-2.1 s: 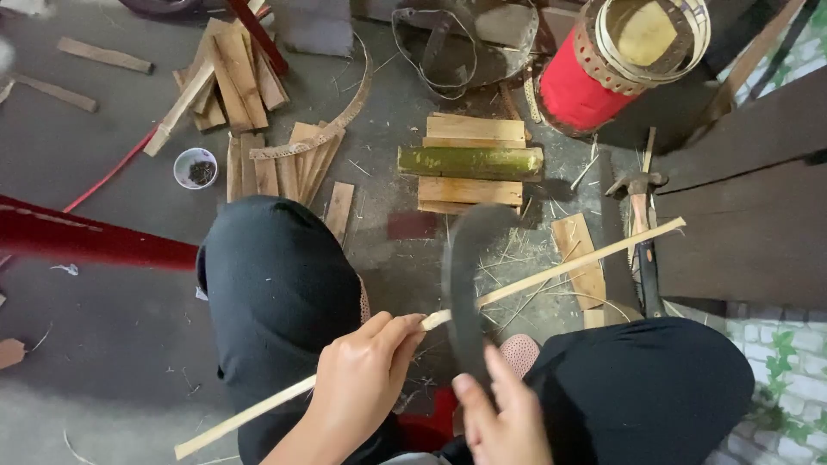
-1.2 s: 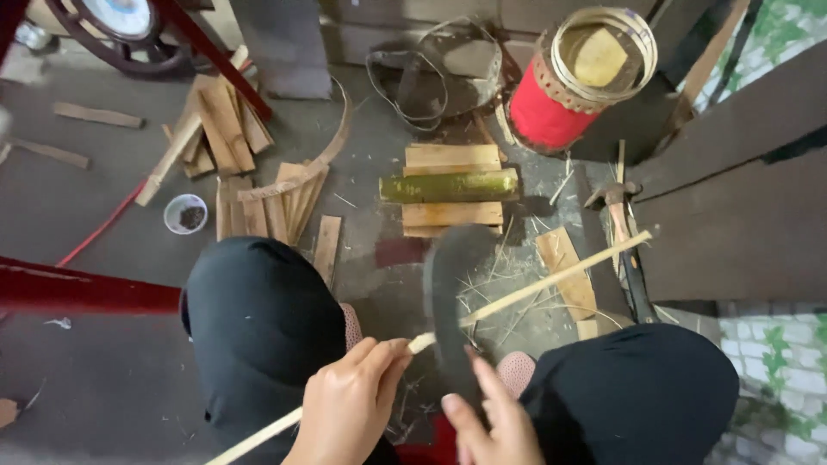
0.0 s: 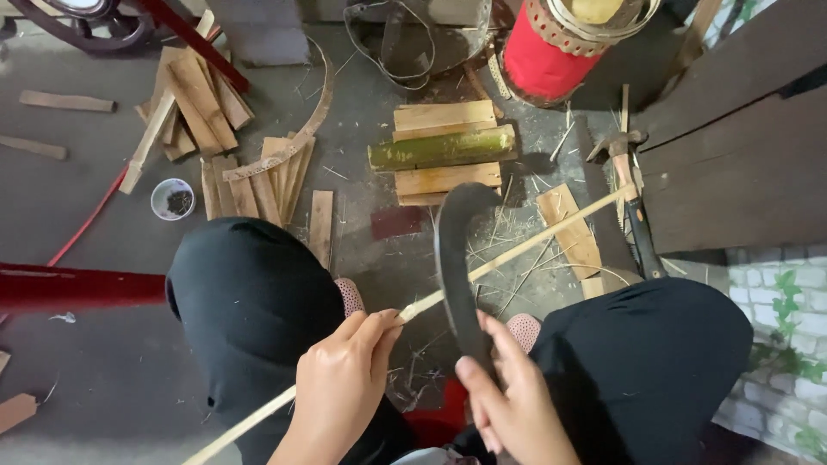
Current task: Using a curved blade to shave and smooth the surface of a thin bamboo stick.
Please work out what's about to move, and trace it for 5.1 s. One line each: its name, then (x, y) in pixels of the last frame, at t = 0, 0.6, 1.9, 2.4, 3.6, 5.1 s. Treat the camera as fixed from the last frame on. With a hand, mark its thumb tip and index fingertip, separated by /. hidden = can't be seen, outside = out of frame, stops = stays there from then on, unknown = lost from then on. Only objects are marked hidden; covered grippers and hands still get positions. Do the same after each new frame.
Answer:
thin bamboo stick: (408, 313) (405, 316) (386, 316) (382, 308) (443, 303) (339, 265)
curved blade with wooden handle: (467, 323) (436, 334) (486, 311) (456, 324) (430, 350) (464, 319)
left hand: (388, 332)/(391, 322) (386, 336)/(390, 322) (364, 335)/(365, 322) (361, 331)/(362, 321) (400, 346)/(406, 337) (371, 255)/(371, 264)
right hand: (463, 366)/(470, 313) (436, 375)/(457, 295) (479, 357)/(504, 283) (459, 394)/(487, 303) (426, 407)/(442, 322) (460, 353)/(467, 316)

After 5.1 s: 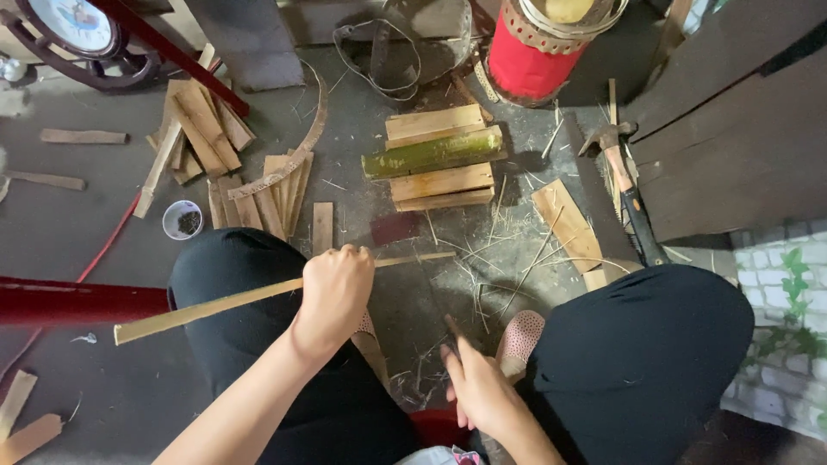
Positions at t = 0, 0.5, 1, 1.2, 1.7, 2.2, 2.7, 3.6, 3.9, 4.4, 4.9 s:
thin bamboo stick: (323, 278) (318, 270) (393, 343) (395, 342) (380, 350) (369, 215) (374, 211) (384, 219) (384, 215) (377, 211) (375, 207)
curved blade with wooden handle: (448, 323) (466, 320) (487, 317) (472, 324) (455, 320) (475, 260) (462, 274) (458, 281) (456, 282) (456, 277) (460, 271)
left hand: (353, 266)/(354, 274) (363, 260)/(367, 265) (461, 345)/(452, 330) (453, 347)/(446, 335) (434, 384)/(383, 313) (361, 167)/(395, 173) (362, 168)/(398, 169) (402, 207)/(420, 239) (367, 221)/(415, 232) (367, 208)/(406, 228) (365, 205)/(402, 228)
right hand: (445, 356)/(453, 320) (462, 335)/(442, 307) (473, 312)/(449, 299) (460, 337)/(436, 339) (436, 322)/(435, 343) (459, 261)/(449, 251) (458, 284)/(444, 284) (452, 296)/(440, 297) (448, 295)/(436, 298) (449, 296)/(437, 298) (458, 297)/(448, 298)

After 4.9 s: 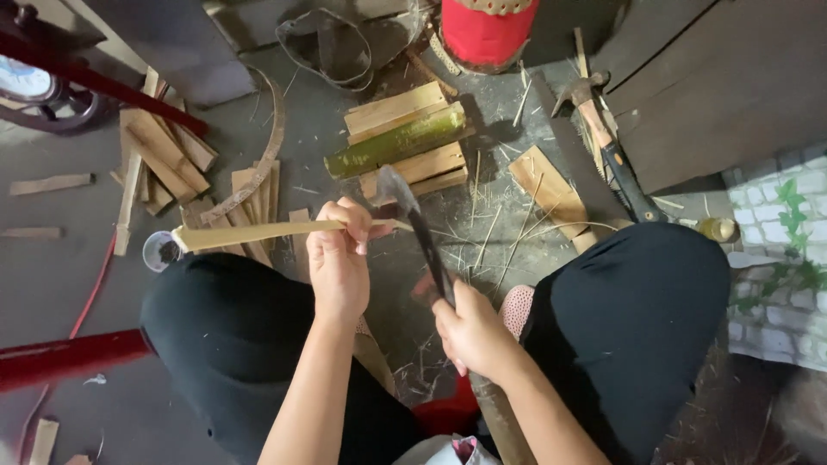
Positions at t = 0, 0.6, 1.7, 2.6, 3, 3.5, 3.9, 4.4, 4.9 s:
thin bamboo stick: (323, 226) (333, 221) (398, 298) (267, 374) (311, 236) (312, 194) (313, 184) (326, 187) (329, 181)
curved blade with wooden handle: (437, 271) (440, 275) (445, 298) (428, 292) (436, 285) (434, 269) (433, 263) (438, 265) (439, 270)
left hand: (310, 227)/(359, 243) (339, 211)/(369, 217) (374, 358)/(397, 347) (348, 326)/(346, 328) (352, 241)/(348, 252) (358, 204)/(352, 215) (362, 200)/(364, 212) (365, 201)/(363, 218) (374, 205)/(365, 219)
right hand: (438, 300)/(429, 301) (434, 296)/(422, 280) (465, 281)/(409, 262) (429, 296)/(402, 279) (433, 291)/(416, 295) (435, 291)/(440, 270) (435, 287)/(442, 261) (440, 293)/(446, 262) (437, 293)/(435, 269)

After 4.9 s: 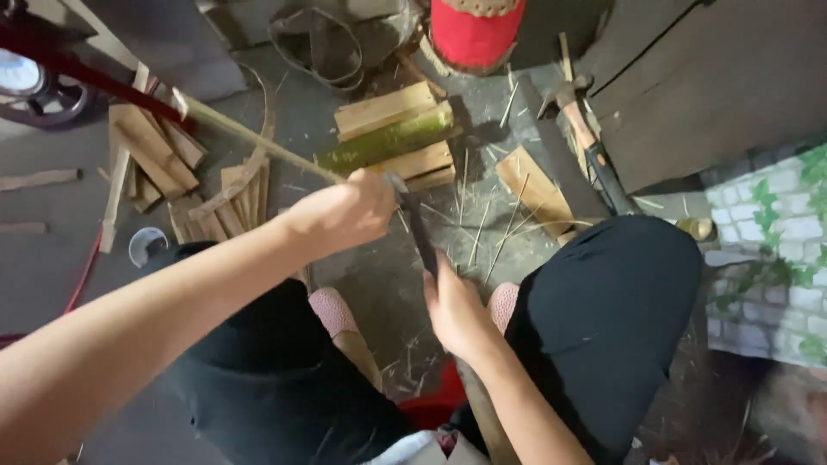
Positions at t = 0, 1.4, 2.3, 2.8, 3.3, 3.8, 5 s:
thin bamboo stick: (317, 169) (322, 163) (329, 171) (332, 159) (291, 197) (304, 281) (354, 294)
curved blade with wooden handle: (426, 254) (425, 240) (431, 240) (437, 233) (487, 239) (484, 249) (464, 265)
left hand: (361, 193)/(353, 206) (369, 191)/(362, 211) (368, 198)/(366, 228) (371, 198)/(362, 219) (345, 200)/(348, 215) (319, 275)/(315, 248) (373, 293)/(374, 291)
right hand: (424, 276)/(422, 255) (423, 259)/(422, 247) (428, 263)/(427, 246) (433, 260)/(436, 249) (482, 254)/(472, 246) (494, 251)/(459, 234) (475, 258)/(446, 252)

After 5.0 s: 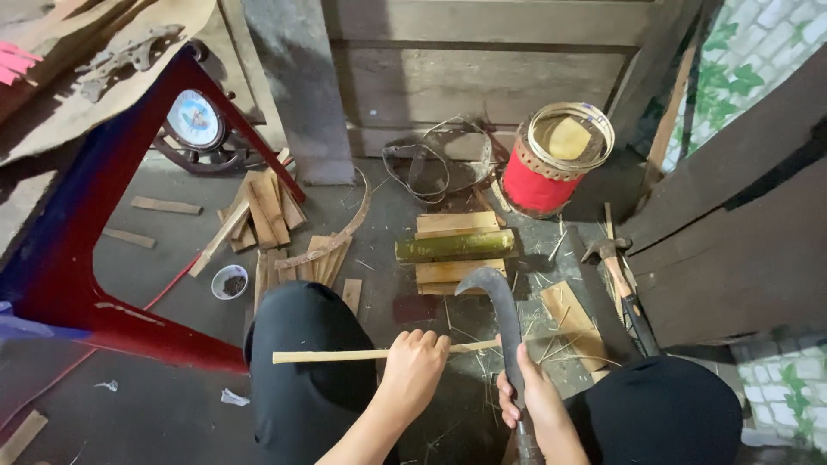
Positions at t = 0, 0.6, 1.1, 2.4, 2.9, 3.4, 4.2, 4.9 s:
thin bamboo stick: (420, 350) (421, 355) (434, 343) (442, 381) (439, 386) (437, 387) (430, 324) (473, 327)
curved blade with wooden handle: (512, 351) (513, 348) (528, 372) (424, 403) (420, 407) (414, 408) (436, 366) (409, 382)
left hand: (436, 353)/(437, 352) (439, 355)/(438, 353) (433, 348)/(431, 335) (408, 420)/(410, 418) (399, 423)/(409, 413) (394, 425)/(405, 415) (391, 363)/(398, 358) (402, 385)/(423, 390)
right hand: (523, 346)/(496, 338) (523, 349)/(497, 342) (543, 380)/(490, 359) (429, 451)/(424, 452) (427, 455)/(422, 443) (421, 457)/(420, 458) (449, 420)/(437, 419) (425, 424)/(407, 411)

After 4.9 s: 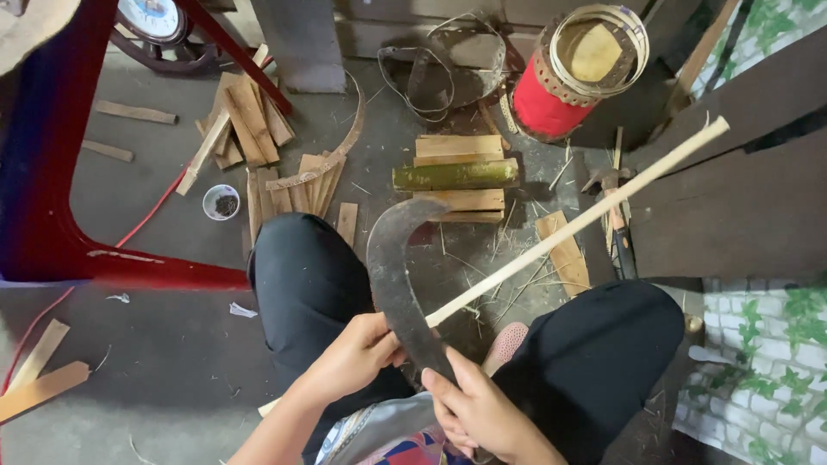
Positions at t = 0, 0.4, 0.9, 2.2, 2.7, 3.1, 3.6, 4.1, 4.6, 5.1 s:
thin bamboo stick: (485, 285) (477, 312) (358, 302) (375, 353) (438, 300) (473, 284) (482, 287) (478, 305) (493, 304) (508, 336)
curved blade with wooden handle: (413, 333) (387, 355) (608, 271) (439, 333) (403, 339) (407, 336) (406, 331) (407, 350) (401, 355) (386, 378)
left hand: (406, 337)/(428, 343) (376, 361)/(363, 383) (329, 326)/(349, 333) (332, 376)/(348, 385) (389, 336)/(386, 355) (397, 335)/(398, 351) (395, 339)/(409, 344) (406, 351)/(421, 336) (394, 360)/(398, 359) (374, 380)/(380, 385)
right hand: (428, 376)/(410, 359) (406, 403)/(404, 410) (602, 315)/(577, 323) (446, 371)/(446, 388) (417, 386)/(422, 401) (426, 360)/(420, 398) (424, 347)/(406, 373) (422, 379)/(407, 395) (415, 385)/(403, 406) (407, 406)/(391, 431)

